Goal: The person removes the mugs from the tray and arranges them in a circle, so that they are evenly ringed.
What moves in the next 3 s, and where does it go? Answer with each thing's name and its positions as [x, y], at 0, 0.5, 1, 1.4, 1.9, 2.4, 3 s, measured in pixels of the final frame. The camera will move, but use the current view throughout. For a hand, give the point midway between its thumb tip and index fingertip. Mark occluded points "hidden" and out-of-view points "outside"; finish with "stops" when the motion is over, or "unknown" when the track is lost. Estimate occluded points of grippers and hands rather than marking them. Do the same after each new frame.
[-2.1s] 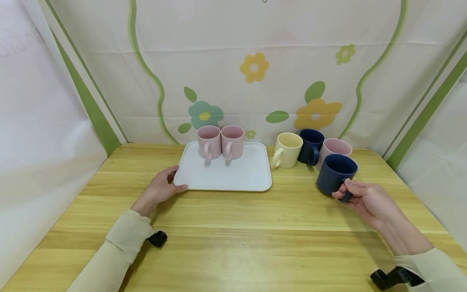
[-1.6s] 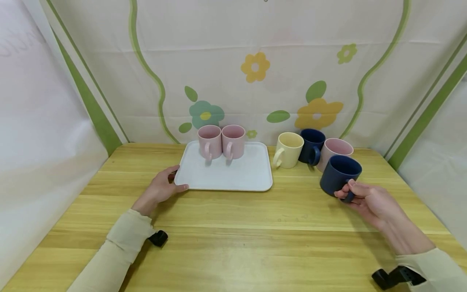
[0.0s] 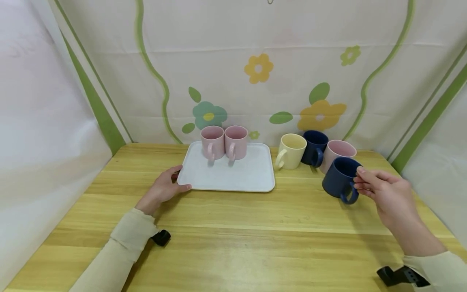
right hand: [359, 172] [316, 163] [278, 154] [260, 151] [246, 149] [232, 152] unknown

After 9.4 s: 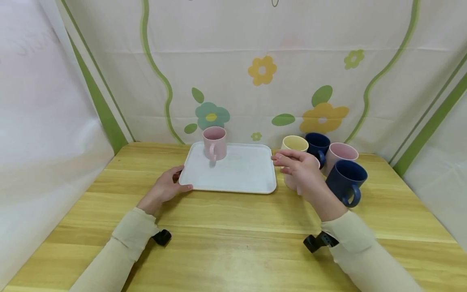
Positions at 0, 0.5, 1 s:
right hand: [277, 154] [247, 151] unknown

